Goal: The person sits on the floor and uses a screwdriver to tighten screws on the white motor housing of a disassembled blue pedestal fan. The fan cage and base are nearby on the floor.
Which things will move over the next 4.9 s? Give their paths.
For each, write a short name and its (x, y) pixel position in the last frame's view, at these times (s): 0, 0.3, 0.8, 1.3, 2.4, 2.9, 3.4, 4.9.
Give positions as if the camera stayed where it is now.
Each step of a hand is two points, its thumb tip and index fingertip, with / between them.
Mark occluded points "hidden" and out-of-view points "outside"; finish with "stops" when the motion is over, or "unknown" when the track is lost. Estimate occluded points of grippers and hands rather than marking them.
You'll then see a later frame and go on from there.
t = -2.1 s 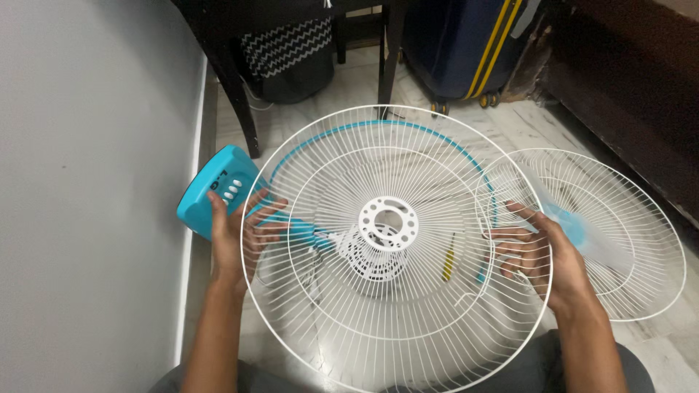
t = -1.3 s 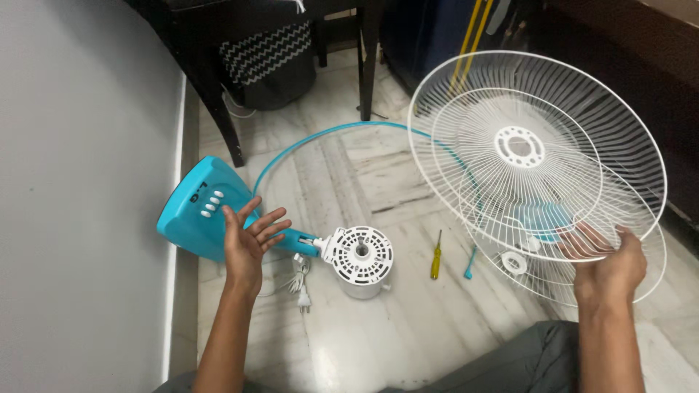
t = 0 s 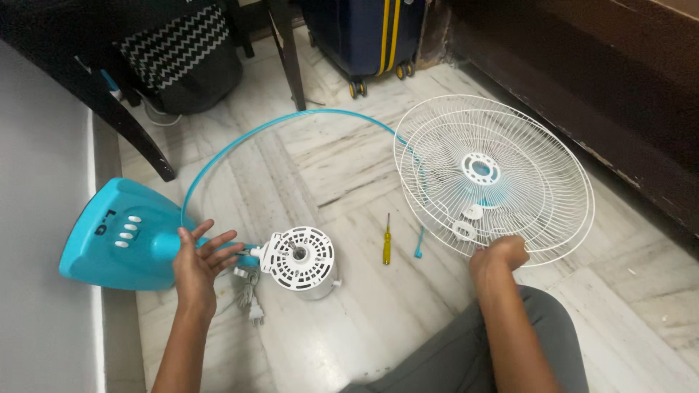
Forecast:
yellow screwdriver: (387, 242) (387, 242) (387, 242) (387, 242) (371, 238) (360, 226) (354, 237) (332, 241)
left hand: (179, 229)/(212, 223) (180, 230)/(210, 224) (198, 231)/(210, 227) (199, 233)/(202, 229) (311, 287)/(297, 241) (299, 268)/(299, 246) stops
right hand: (518, 239)/(521, 238) (523, 231)/(551, 262) (524, 223)/(573, 251) (460, 208)/(504, 188) (374, 245)/(375, 233) (371, 226)/(362, 224) (366, 238)/(361, 236) (350, 234)/(348, 233)

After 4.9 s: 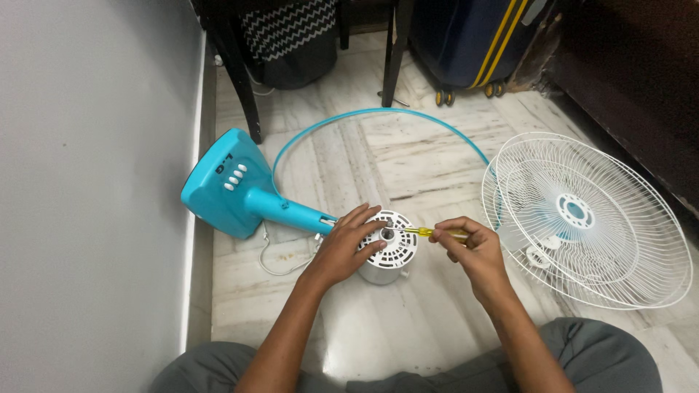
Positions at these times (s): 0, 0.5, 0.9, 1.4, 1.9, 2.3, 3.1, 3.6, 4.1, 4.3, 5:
yellow screwdriver: (427, 231) (440, 227) (445, 235) (443, 229) (446, 230) (444, 233) (422, 236) (419, 230) stops
left hand: (384, 246)/(386, 228) (386, 231)/(392, 215) (390, 229)/(390, 217) (392, 232)/(390, 208) (393, 230)/(383, 221) (401, 272)/(392, 213) (397, 274)/(389, 220) stops
right hand: (443, 230)/(439, 228) (458, 230)/(455, 228) (457, 236)/(452, 233) (450, 233)/(451, 230) (451, 230)/(453, 228) (449, 228)/(450, 226) (417, 236)/(424, 229) (410, 231)/(418, 226) (407, 234)/(411, 231) (405, 238)/(407, 233) (400, 229)/(403, 220)

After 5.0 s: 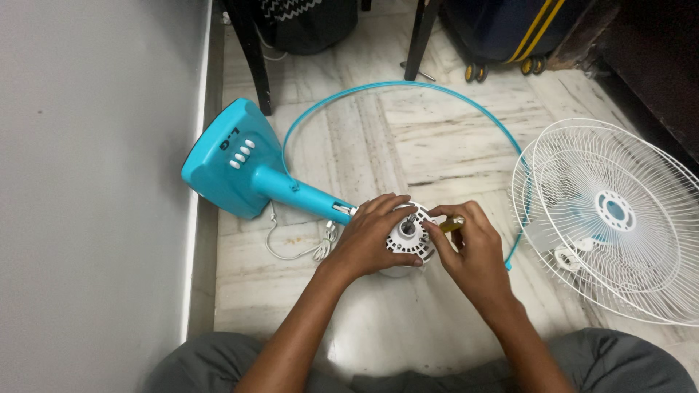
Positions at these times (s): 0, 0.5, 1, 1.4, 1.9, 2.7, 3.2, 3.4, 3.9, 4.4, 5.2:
right hand: (428, 224)/(433, 214) (430, 227)/(445, 214) (435, 228)/(446, 194) (434, 228)/(452, 194) (437, 224)/(447, 204) (429, 228)/(439, 205) (440, 225)/(455, 213) (448, 220)/(453, 203) (439, 227)/(450, 200) stops

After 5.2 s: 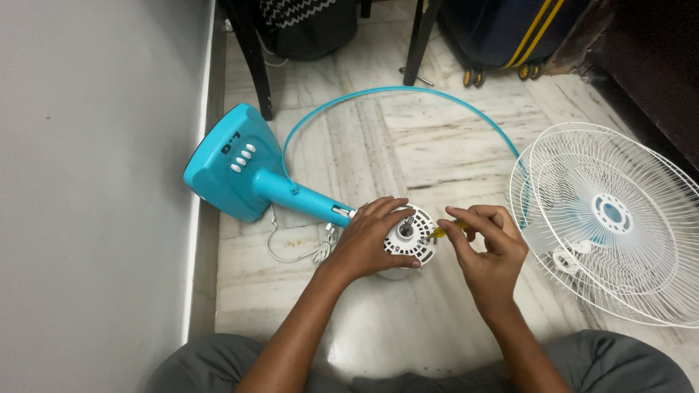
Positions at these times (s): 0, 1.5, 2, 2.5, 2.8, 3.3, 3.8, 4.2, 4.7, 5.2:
right hand: (440, 225)/(450, 205) (434, 230)/(447, 214) (434, 232)/(455, 215) (449, 226)/(461, 216) (449, 231)/(450, 216) (436, 231)/(449, 225) (440, 230)/(450, 211) (443, 229)/(458, 217) (447, 226)/(441, 203) (436, 231)/(448, 219)

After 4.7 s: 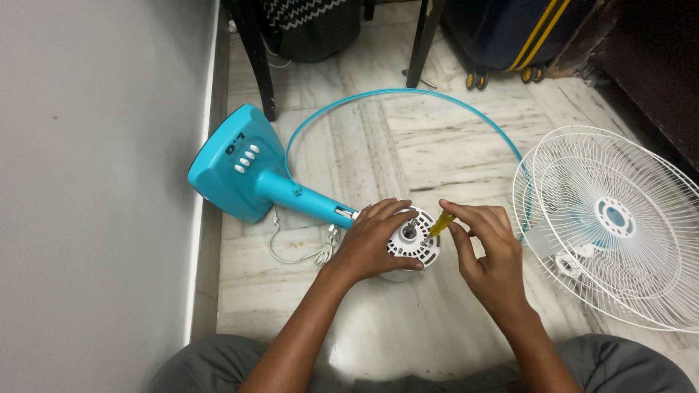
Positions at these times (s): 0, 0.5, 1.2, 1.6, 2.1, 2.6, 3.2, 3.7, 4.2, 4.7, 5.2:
right hand: (449, 226)/(443, 203) (438, 231)/(450, 219) (441, 230)/(460, 216) (450, 227)/(464, 211) (442, 231)/(465, 221) (446, 233)/(449, 210) (447, 227)/(455, 209) (446, 232)/(457, 211) (446, 231)/(451, 212) (438, 231)/(453, 217) (456, 223)/(462, 211)

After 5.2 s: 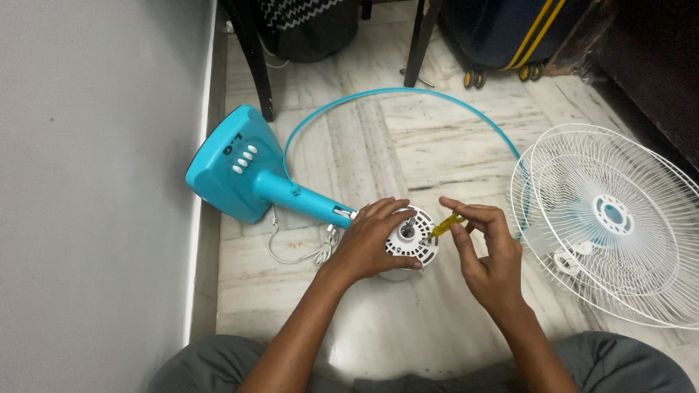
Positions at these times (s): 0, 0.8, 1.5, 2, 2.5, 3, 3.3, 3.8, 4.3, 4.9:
yellow screwdriver: (443, 226) (441, 226) (446, 227) (446, 231) (440, 229) (451, 233) (438, 254) (433, 259) (435, 257) (435, 252)
right hand: (454, 224)/(461, 211) (447, 228)/(447, 211) (454, 227)/(460, 205) (435, 237)/(443, 211) (440, 239)/(440, 201) (444, 242)/(446, 231) (422, 251)/(430, 239) (424, 255)/(423, 240) stops

